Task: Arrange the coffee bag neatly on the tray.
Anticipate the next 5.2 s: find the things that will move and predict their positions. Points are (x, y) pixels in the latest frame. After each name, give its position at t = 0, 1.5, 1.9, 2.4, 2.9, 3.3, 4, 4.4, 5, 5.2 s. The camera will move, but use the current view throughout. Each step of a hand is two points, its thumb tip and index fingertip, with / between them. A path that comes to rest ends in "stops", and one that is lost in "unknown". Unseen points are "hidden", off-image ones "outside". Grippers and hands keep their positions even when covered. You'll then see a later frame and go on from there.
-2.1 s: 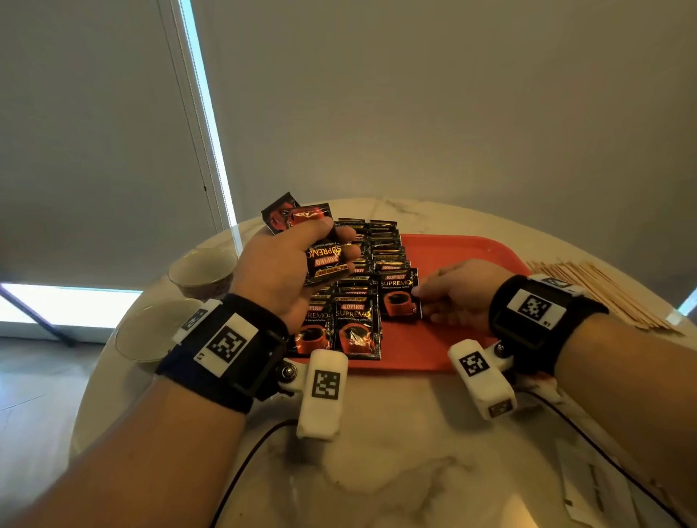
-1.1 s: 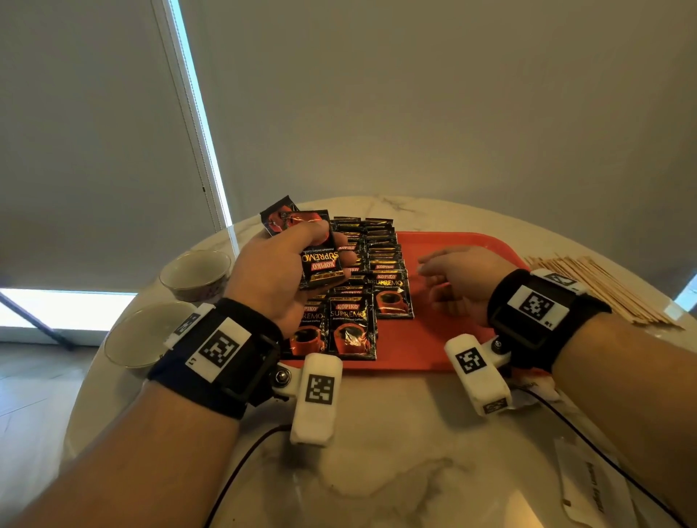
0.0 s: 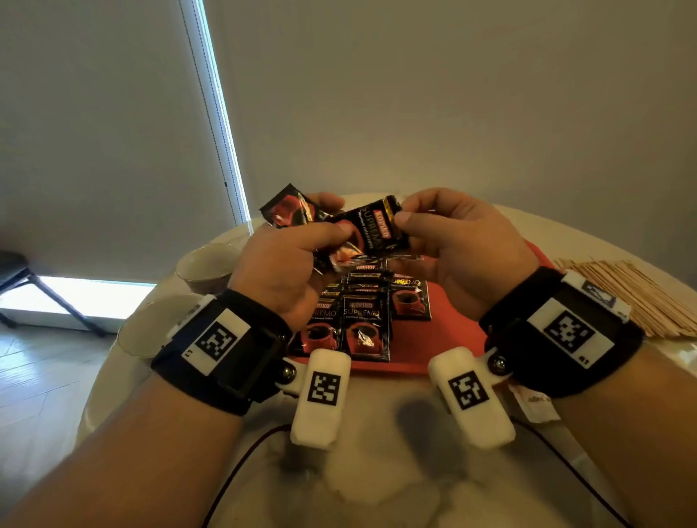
black coffee sachet: (368, 226) (410, 309) (412, 309) (415, 316) (415, 316) (415, 316) hidden hidden hidden hidden
black coffee sachet: (292, 211) (314, 234) (319, 238) (357, 254) (404, 257) (397, 255) (412, 316) (409, 321) stops
left hand: (345, 233)/(342, 207) (323, 220)/(327, 221) (330, 224)/(328, 222) (356, 238)/(345, 219) (380, 263)/(375, 243) (382, 273)/(380, 255) (358, 255)/(357, 242) (357, 257)/(357, 243) (357, 259)/(352, 243) (354, 257)/(351, 242)
right hand: (394, 221)/(401, 215) (424, 304)/(429, 304) (425, 303)/(433, 304) (396, 248)/(398, 266) (420, 226)/(411, 228) (415, 253)/(417, 248) (428, 301)/(436, 304) (439, 303)/(434, 306) (433, 294)/(431, 305) (442, 299)/(437, 302)

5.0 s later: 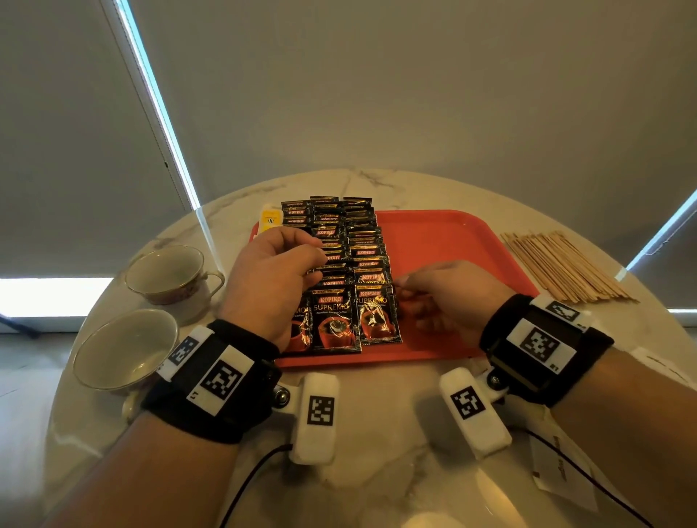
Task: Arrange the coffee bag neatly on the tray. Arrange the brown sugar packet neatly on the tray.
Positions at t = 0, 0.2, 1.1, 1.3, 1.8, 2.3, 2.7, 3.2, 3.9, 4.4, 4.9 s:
pile of brown sugar packets: (564, 452) (564, 452) (564, 452) (564, 452) (564, 452) (564, 452) (564, 452) (564, 452) (503, 427) (419, 423) (437, 440)
left hand: (323, 257)/(317, 242) (320, 255)/(316, 241) (318, 254)/(315, 241) (316, 253)/(312, 242) (314, 255)/(310, 242) (314, 254)/(312, 242) (371, 267)/(371, 261) (546, 453)/(515, 380) (513, 519)/(518, 384) outside/(406, 365) outside/(478, 423)
right hand: (397, 283)/(396, 293) (406, 287)/(401, 290) (397, 191)/(401, 207) (386, 193)/(383, 213) (376, 176)/(374, 201) (379, 165)/(377, 191) (450, 230)/(449, 243) (637, 390)/(600, 322) (589, 485)/(511, 393) (532, 437)/(507, 369) outside/(560, 472)

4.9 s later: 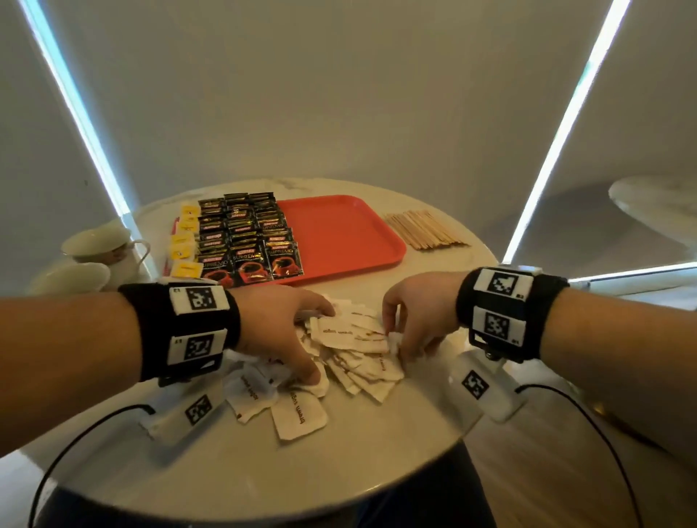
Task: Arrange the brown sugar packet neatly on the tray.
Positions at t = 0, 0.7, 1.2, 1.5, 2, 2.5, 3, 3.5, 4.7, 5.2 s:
pile of brown sugar packets: (332, 354) (307, 376) stops
handful of brown sugar packets: hidden hidden hidden hidden (361, 339) (316, 240) (259, 223) (233, 206) (214, 207) (201, 196)
left hand: (322, 381)/(339, 312) (290, 284)/(267, 296) (273, 313)/(254, 317) (288, 349)/(260, 327) (277, 285)/(270, 281) (284, 198)/(304, 221) (272, 204)/(282, 207) (238, 194)/(241, 199) (219, 171)/(232, 186) (232, 196)/(223, 185)
right hand: (411, 359)/(393, 335) (345, 287)/(323, 279) (368, 294)/(364, 291) (350, 340)/(352, 298) (356, 354)/(337, 326) (323, 257)/(314, 245) (253, 223)/(245, 202) (237, 197)/(241, 181) (246, 180)/(245, 175) (249, 188)/(254, 179)

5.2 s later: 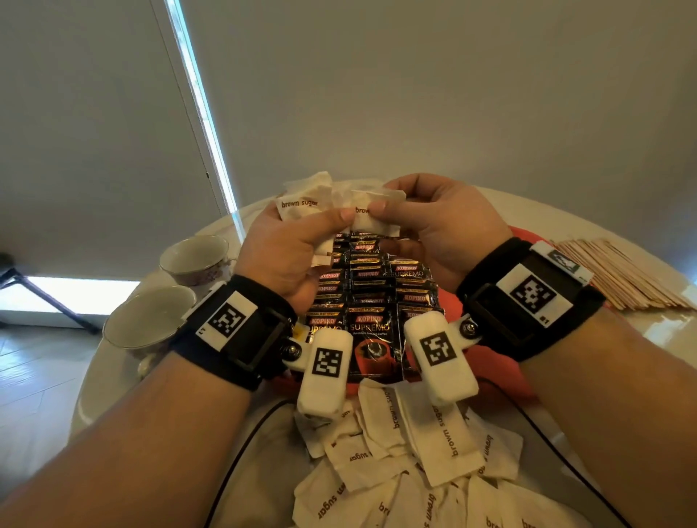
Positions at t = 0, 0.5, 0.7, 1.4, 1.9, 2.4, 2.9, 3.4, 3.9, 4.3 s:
handful of brown sugar packets: (309, 212) (306, 219) (306, 217) (313, 223) (319, 226) (334, 234) (324, 237) (337, 250) (330, 237) (326, 234)
white brown sugar packet: (374, 211) (439, 193) (446, 226) (435, 230) (426, 232) hidden hidden hidden hidden (424, 223)
white brown sugar packet: hidden hidden hidden hidden hidden hidden (372, 211) (372, 223) (378, 207) (443, 232)
left hand: (348, 216)/(337, 198) (335, 198)/(324, 206) (334, 199)/(327, 203) (341, 203)/(335, 206) (340, 205)/(340, 213) (351, 217)/(354, 219) (335, 206)/(343, 213) (345, 211)/(351, 219) (344, 211)/(346, 213) (334, 209)/(334, 217)
right hand: (373, 205)/(380, 193) (442, 214)/(451, 201) (460, 234)/(465, 231) (458, 238)/(453, 237) (442, 239)/(427, 233) (360, 221)/(374, 228) (385, 216)/(386, 208) (371, 229)/(376, 214) (392, 217)/(397, 208) (456, 240)/(457, 240)

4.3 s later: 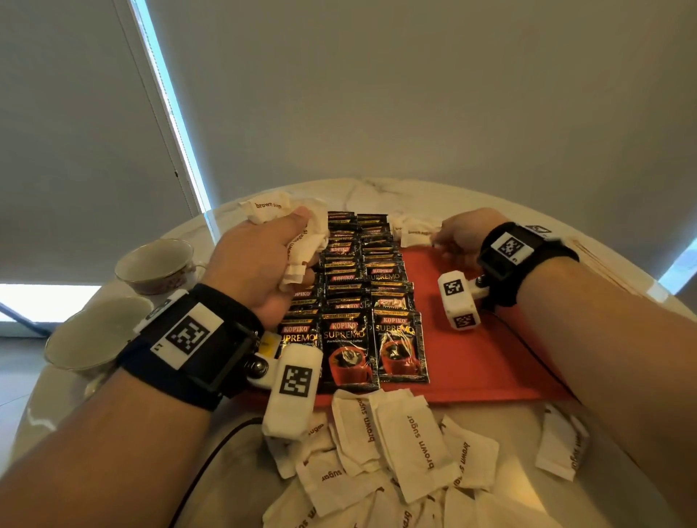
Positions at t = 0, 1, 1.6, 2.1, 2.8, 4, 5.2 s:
handful of brown sugar packets: (298, 237) (307, 240) (305, 254) (316, 268) (305, 256) (321, 277) (315, 274)
white brown sugar packet: (419, 233) (405, 237) (405, 237) (405, 237) (405, 237) hidden hidden
white brown sugar packet: hidden (325, 221) (351, 221) (354, 230) (418, 224) (403, 234) (403, 234)
white brown sugar packet: hidden (281, 208) (285, 211) (305, 218) (284, 209) (318, 223) (349, 227)
left hand: (306, 211)/(306, 220) (313, 216)/(319, 223) (317, 214)/(325, 224) (333, 228)/(333, 230) (312, 215)/(332, 225) (337, 244)/(364, 252) (351, 224)/(347, 226)
right hand: (433, 241)/(434, 241) (388, 208)/(387, 221) (361, 224)/(358, 221) (361, 210)/(367, 201) (441, 233)/(443, 223) (389, 203)/(377, 211) (339, 204)/(350, 227)

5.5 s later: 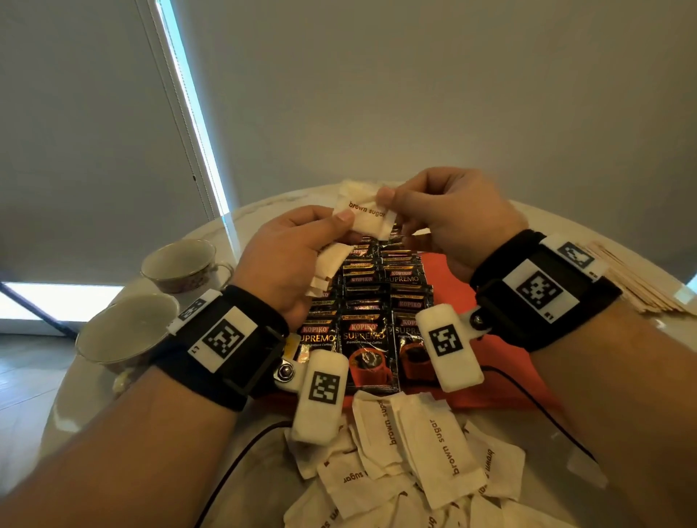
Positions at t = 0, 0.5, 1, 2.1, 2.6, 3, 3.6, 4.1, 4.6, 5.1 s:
handful of brown sugar packets: (328, 267) (326, 262) (326, 264) (343, 236) (337, 253) (338, 263) (337, 271) (323, 255) (322, 253) (324, 259)
white brown sugar packet: (366, 210) (442, 205) (434, 241) hidden hidden hidden hidden (432, 246) hidden hidden
white brown sugar packet: hidden hidden hidden (366, 234) (376, 228) (381, 221) (374, 217) (456, 228) (438, 246) (433, 246)
left hand: (351, 218)/(357, 226) (343, 210)/(345, 224) (344, 214)/(346, 220) (355, 230)/(342, 194) (359, 227)/(353, 203) (368, 227)/(369, 224) (376, 237)/(368, 229) (328, 231)/(333, 219) (326, 230)/(333, 214) (329, 233)/(336, 219)
right hand: (377, 196)/(392, 205) (450, 230)/(455, 213) (453, 248)/(448, 244) (373, 230)/(373, 234) (379, 232)/(375, 232) (380, 238)/(376, 230) (390, 229)/(388, 226) (464, 247)/(467, 243) (452, 257)/(454, 252) (452, 251)/(441, 254)

